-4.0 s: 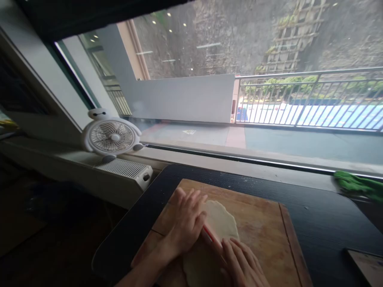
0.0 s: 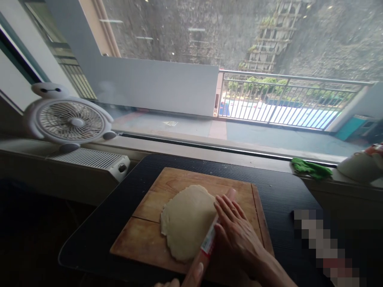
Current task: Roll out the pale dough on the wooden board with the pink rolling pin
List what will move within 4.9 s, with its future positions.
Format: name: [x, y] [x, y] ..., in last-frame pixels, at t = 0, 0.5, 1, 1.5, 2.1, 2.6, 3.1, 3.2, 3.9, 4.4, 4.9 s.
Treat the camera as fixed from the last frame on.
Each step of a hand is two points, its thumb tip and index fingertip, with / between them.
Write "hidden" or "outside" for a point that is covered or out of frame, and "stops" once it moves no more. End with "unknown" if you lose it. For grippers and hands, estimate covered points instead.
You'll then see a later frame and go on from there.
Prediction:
pink rolling pin: [209, 239] [187, 233] [191, 241] [196, 240] [200, 230] [206, 218] [211, 232] [210, 221] [198, 220] [194, 221] [179, 213]
right hand: [215, 226]/[211, 203] [174, 199]/[178, 183] [197, 213]/[197, 195] [203, 224]/[202, 207] [203, 217]/[204, 199] [235, 232]/[231, 219] [232, 240]/[228, 222] [230, 227]/[226, 214] [218, 211]/[214, 196] [208, 208]/[205, 194] [183, 180]/[183, 174]

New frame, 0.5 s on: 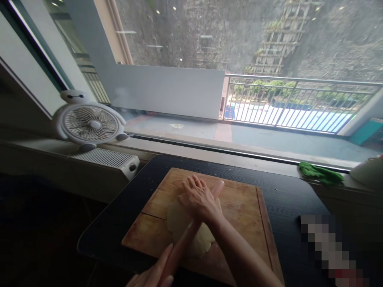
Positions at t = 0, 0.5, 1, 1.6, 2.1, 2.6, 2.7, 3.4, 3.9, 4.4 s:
pink rolling pin: [191, 230] [196, 239] [200, 238] [204, 229] [211, 218] [215, 231] [214, 220] [203, 219] [199, 220] [184, 212]
right hand: [180, 197]/[184, 183] [201, 212]/[202, 195] [207, 223]/[206, 206] [207, 216]/[208, 199] [239, 232]/[234, 219] [236, 240]/[231, 222] [233, 228]/[230, 214] [222, 211]/[219, 197] [212, 208]/[210, 194] [188, 180]/[189, 174]

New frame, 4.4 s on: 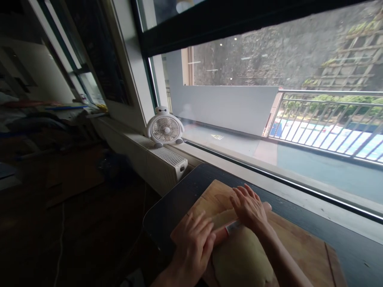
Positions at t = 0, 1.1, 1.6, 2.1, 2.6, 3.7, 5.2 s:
pink rolling pin: [227, 230] [228, 227] [229, 236] [227, 225] [225, 219] [247, 225] [247, 232]
left hand: [211, 234]/[217, 221] [212, 230]/[215, 223] [212, 240]/[218, 231] [209, 228]/[214, 223] [207, 221]/[213, 220] [230, 201]/[226, 202] [237, 217]/[235, 211]
right hand: [234, 197]/[234, 190] [235, 204]/[235, 195] [240, 224]/[239, 209] [233, 201]/[233, 193] [228, 193]/[228, 188] [272, 228]/[266, 229] [271, 233]/[265, 237]

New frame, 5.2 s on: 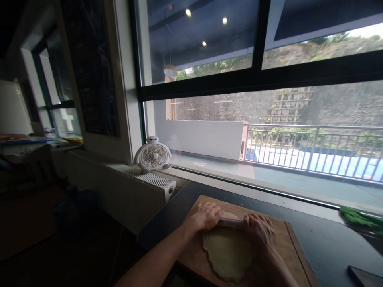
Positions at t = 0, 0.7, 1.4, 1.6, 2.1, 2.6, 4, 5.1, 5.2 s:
pink rolling pin: [232, 223] [228, 216] [230, 224] [227, 214] [228, 221] [227, 217] [229, 217] [229, 217] [230, 223]
left hand: [223, 211]/[222, 211] [219, 201]/[216, 200] [219, 215]/[218, 214] [217, 199]/[214, 202] [217, 207]/[215, 211] [218, 201]/[215, 205] [218, 203]/[215, 204] [219, 202]/[216, 203] [219, 206]/[216, 208]
right hand: [248, 215]/[246, 224] [244, 207]/[244, 212] [243, 226]/[247, 218] [240, 205]/[240, 209] [244, 221]/[243, 219] [238, 209]/[240, 210] [241, 211]/[240, 212] [242, 210]/[242, 214] [244, 220]/[244, 217]

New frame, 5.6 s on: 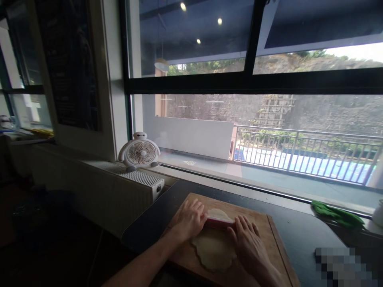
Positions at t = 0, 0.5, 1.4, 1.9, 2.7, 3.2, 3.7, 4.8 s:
pink rolling pin: [220, 223] [217, 212] [218, 212] [220, 223] [221, 213] [236, 206] stops
left hand: [206, 212]/[206, 209] [209, 198]/[206, 200] [210, 197]/[205, 196] [208, 215]/[208, 208] [211, 196]/[211, 193] [216, 211]/[216, 209] unknown
right hand: [231, 230]/[235, 220] [228, 206]/[228, 208] [229, 202]/[230, 208] [229, 234]/[235, 218] [231, 215]/[229, 212] [249, 215]/[246, 212] stops

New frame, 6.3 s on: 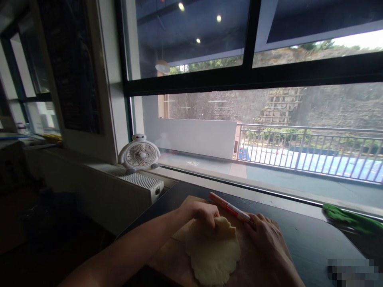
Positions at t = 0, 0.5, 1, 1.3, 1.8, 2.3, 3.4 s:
pink rolling pin: [236, 212] [240, 213] [236, 214] [235, 213] [236, 214] [236, 212] [220, 228]
pale dough sheet: [213, 249] [221, 240] [223, 245] [221, 245] stops
left hand: [214, 234]/[214, 231] [221, 226]/[222, 223] [215, 223]/[215, 223] [203, 223]/[201, 226] [211, 234]/[210, 216] [209, 233]/[209, 219] [205, 209]/[203, 214]
right hand: [246, 224]/[244, 216] [249, 221]/[246, 219] [248, 225]/[246, 216] [248, 224]/[246, 216] [249, 225]/[246, 214] [248, 224]/[246, 215] [243, 240]/[239, 231]

